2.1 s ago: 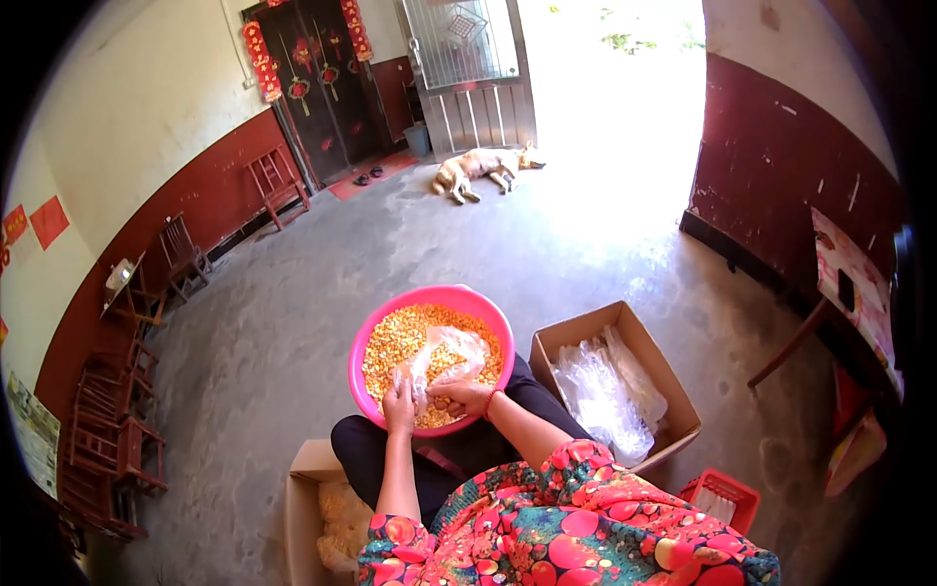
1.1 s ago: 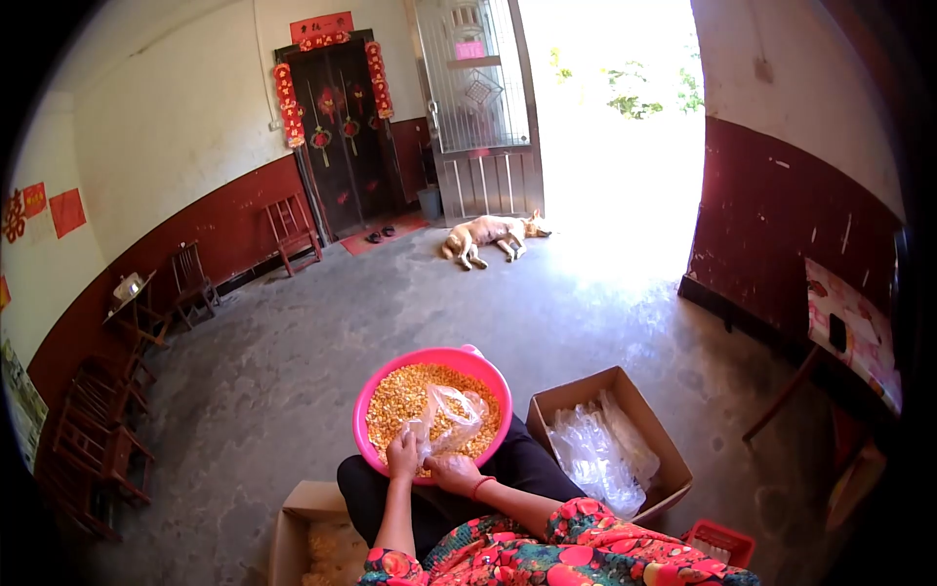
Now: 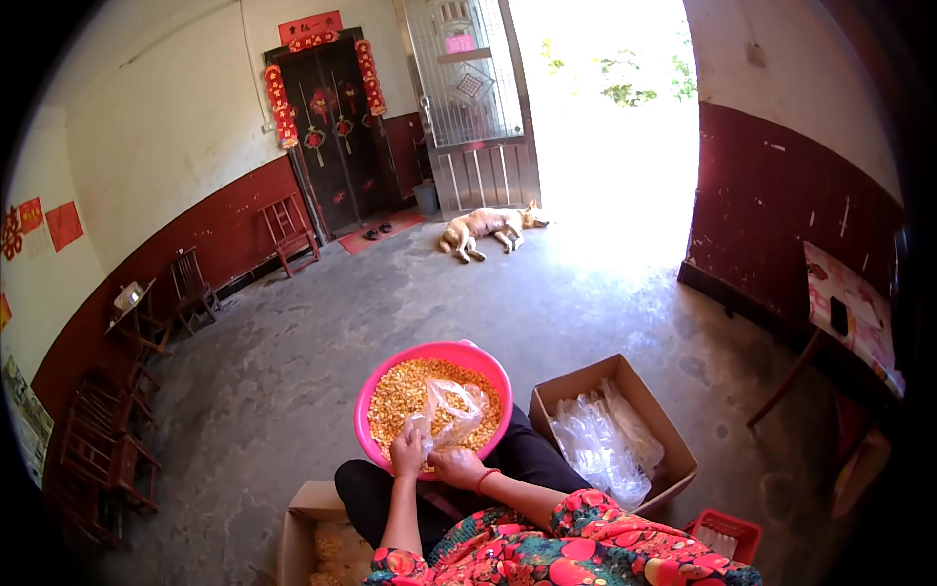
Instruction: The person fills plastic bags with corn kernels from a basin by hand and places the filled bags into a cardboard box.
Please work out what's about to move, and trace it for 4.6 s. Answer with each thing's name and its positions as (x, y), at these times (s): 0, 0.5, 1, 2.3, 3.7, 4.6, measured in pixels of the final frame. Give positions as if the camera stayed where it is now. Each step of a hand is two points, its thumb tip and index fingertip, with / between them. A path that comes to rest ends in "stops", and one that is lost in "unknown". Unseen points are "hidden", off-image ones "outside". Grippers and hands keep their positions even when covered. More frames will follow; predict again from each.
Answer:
clear plastic bag of corn: (448, 413) (448, 414) (449, 413) (449, 413) (430, 418) (421, 405)
left hand: (416, 431)/(422, 437) (416, 430)/(422, 439) (415, 429)/(423, 443) (426, 437)/(425, 437) (387, 432)/(393, 442) (366, 374)/(360, 356)
right hand: (435, 465)/(437, 464) (436, 465)/(437, 464) (437, 465)/(437, 464) (437, 464)/(436, 461) (474, 399)/(476, 386) (446, 353)/(441, 353)

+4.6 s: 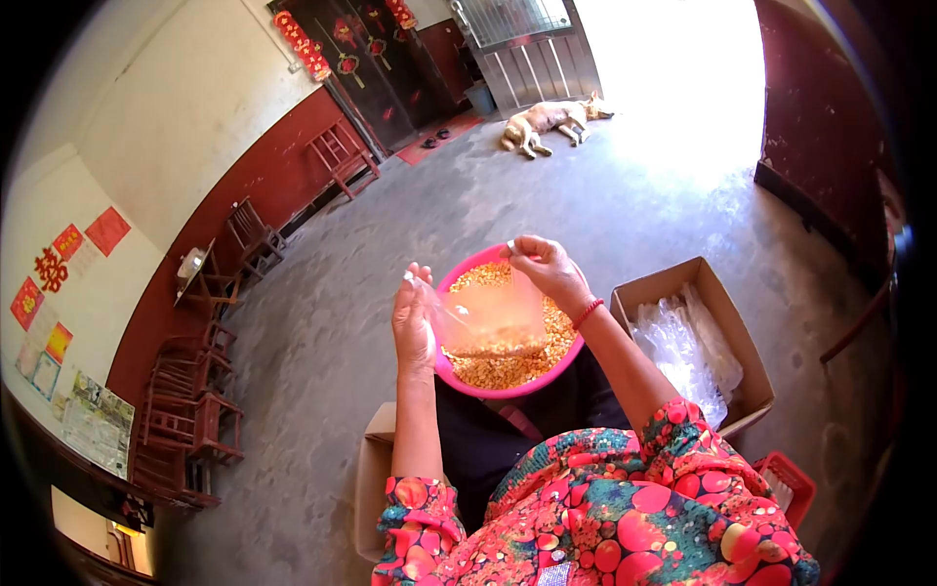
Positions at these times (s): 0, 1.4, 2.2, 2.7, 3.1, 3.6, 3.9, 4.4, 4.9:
clear plastic bag of corn: (488, 319) (498, 364) (506, 354) (501, 365) (507, 357) (515, 355) (488, 358) (513, 343) (551, 332)
left hand: (422, 290)/(416, 271) (475, 332)/(485, 344) (477, 337)/(487, 344) (515, 376)/(478, 326) (513, 380)/(495, 343) (513, 366)/(498, 342) (504, 362)/(495, 344) (516, 350)/(511, 335) (545, 354)/(534, 316)
right hand: (511, 257)/(506, 257) (496, 340)/(493, 331) (482, 386)/(482, 353) (501, 350)/(500, 350) (481, 367)/(468, 355) (471, 387)/(455, 371) (501, 357)/(500, 312) (509, 383)/(510, 340) (515, 356)/(511, 340)

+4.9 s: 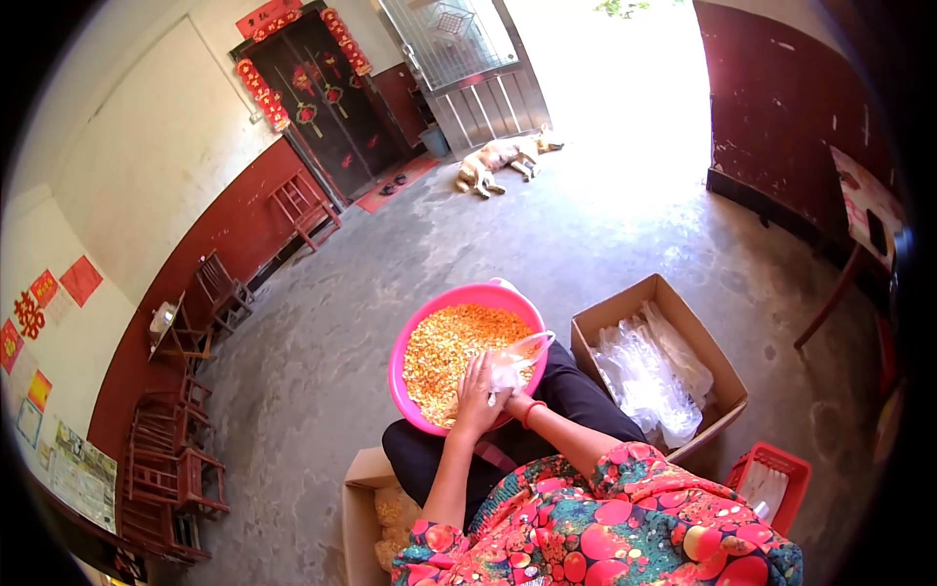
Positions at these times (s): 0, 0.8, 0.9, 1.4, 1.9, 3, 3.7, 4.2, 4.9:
clear plastic bag of corn: (509, 368) (472, 365) (458, 377) (462, 409) (483, 427) (357, 497) (371, 565) (429, 575) (378, 576)
left hand: (505, 389)/(490, 355) (496, 412)/(481, 382) (495, 414)/(486, 392) (503, 406)/(492, 380) (483, 408)/(488, 404) (388, 468)/(397, 471) (373, 557)/(381, 557) (422, 564)/(423, 566) (404, 580)/(404, 582)
right hand: (478, 394)/(473, 379) (456, 395)/(450, 379) (449, 401)/(439, 387) (440, 407)/(428, 400) (439, 376)/(441, 386) (416, 444)/(401, 426) (503, 405)/(495, 406) stops

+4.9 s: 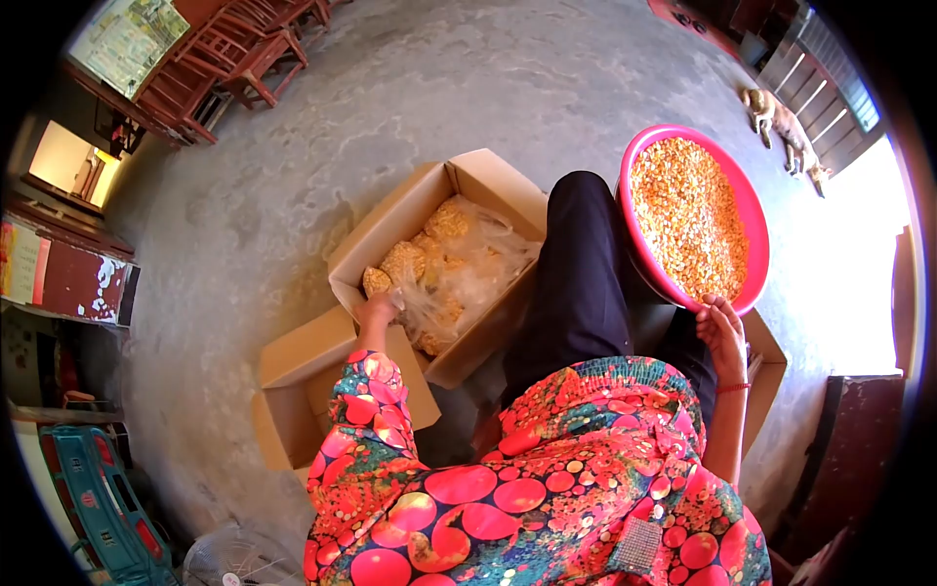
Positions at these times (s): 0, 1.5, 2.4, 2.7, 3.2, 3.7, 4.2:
clear plastic bag of corn: (382, 286) (409, 301) stops
left hand: (393, 306)/(388, 305) (455, 295)/(450, 301) (686, 265)/(686, 266) stops
right hand: (716, 306)/(708, 299) (720, 310)/(712, 307) (712, 305)/(706, 301) (704, 263)/(699, 251) (705, 233)/(702, 223) (704, 227)/(701, 219) (740, 258)/(734, 250)

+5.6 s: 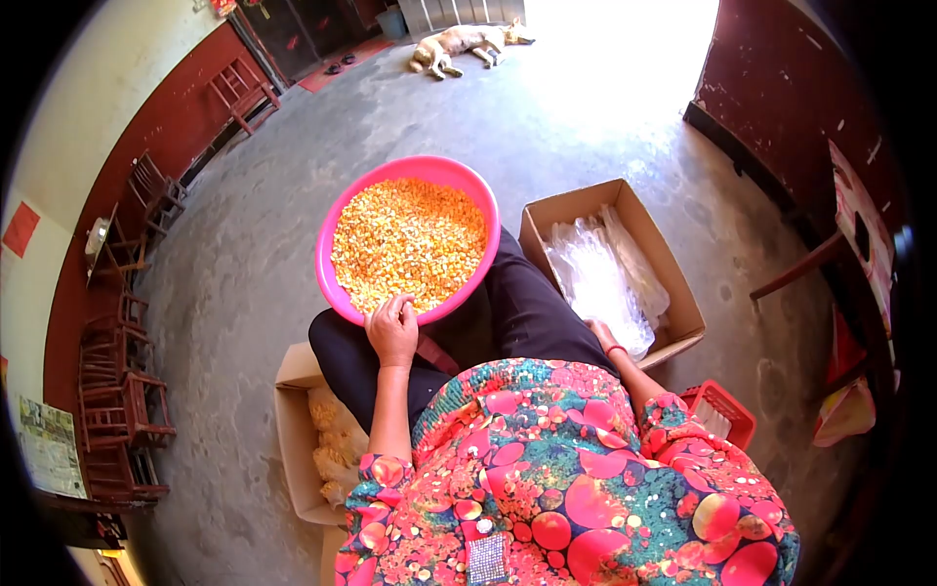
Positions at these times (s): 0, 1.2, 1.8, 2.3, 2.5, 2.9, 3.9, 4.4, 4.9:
clear plastic bag: (600, 293) (605, 230) (475, 276) (450, 297) (449, 304) (414, 250) (436, 264) (433, 291) (404, 292)
left hand: (407, 304)/(411, 302) (408, 304)/(411, 301) (408, 298)/(401, 280) (368, 297)/(373, 293) (363, 292)/(365, 284) (443, 275)/(389, 242) (364, 302)/(372, 297) (362, 311)/(370, 308) (320, 302)/(333, 302)
right hand: (579, 328)/(576, 327) (633, 231)/(627, 222) (429, 313)/(414, 299) (515, 273)/(518, 255) (506, 293)/(506, 291) (479, 242)/(482, 250) (508, 265)/(497, 256) (495, 232)/(471, 239) (450, 238)/(447, 251)

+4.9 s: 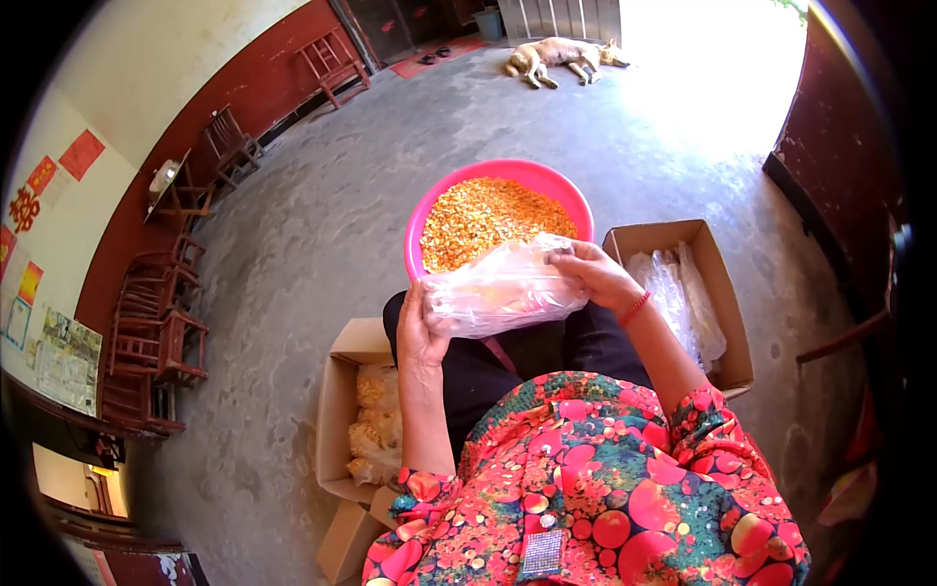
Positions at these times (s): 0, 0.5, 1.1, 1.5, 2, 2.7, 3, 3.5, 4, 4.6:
clear plastic bag: (504, 289) (497, 291) (474, 274) (461, 275) (448, 254) (469, 255) (471, 252) (468, 253) (478, 249) (479, 250)
left hand: (415, 281)/(429, 284) (429, 279)/(447, 285) (415, 262)/(445, 258) (401, 250)/(429, 239) (415, 259)/(431, 244) (427, 264)/(443, 249) (456, 260)/(453, 250) (444, 261)/(461, 258) (463, 261)/(480, 264) (487, 266)/(482, 261)
right hand: (559, 247)/(553, 257) (528, 234)/(533, 198) (497, 223)/(492, 214) (493, 288)/(482, 275) (521, 222)/(520, 217) (534, 238)/(532, 241) (540, 232)/(533, 235) (486, 230)/(479, 231) (524, 262)/(526, 251) (526, 245)/(524, 247)

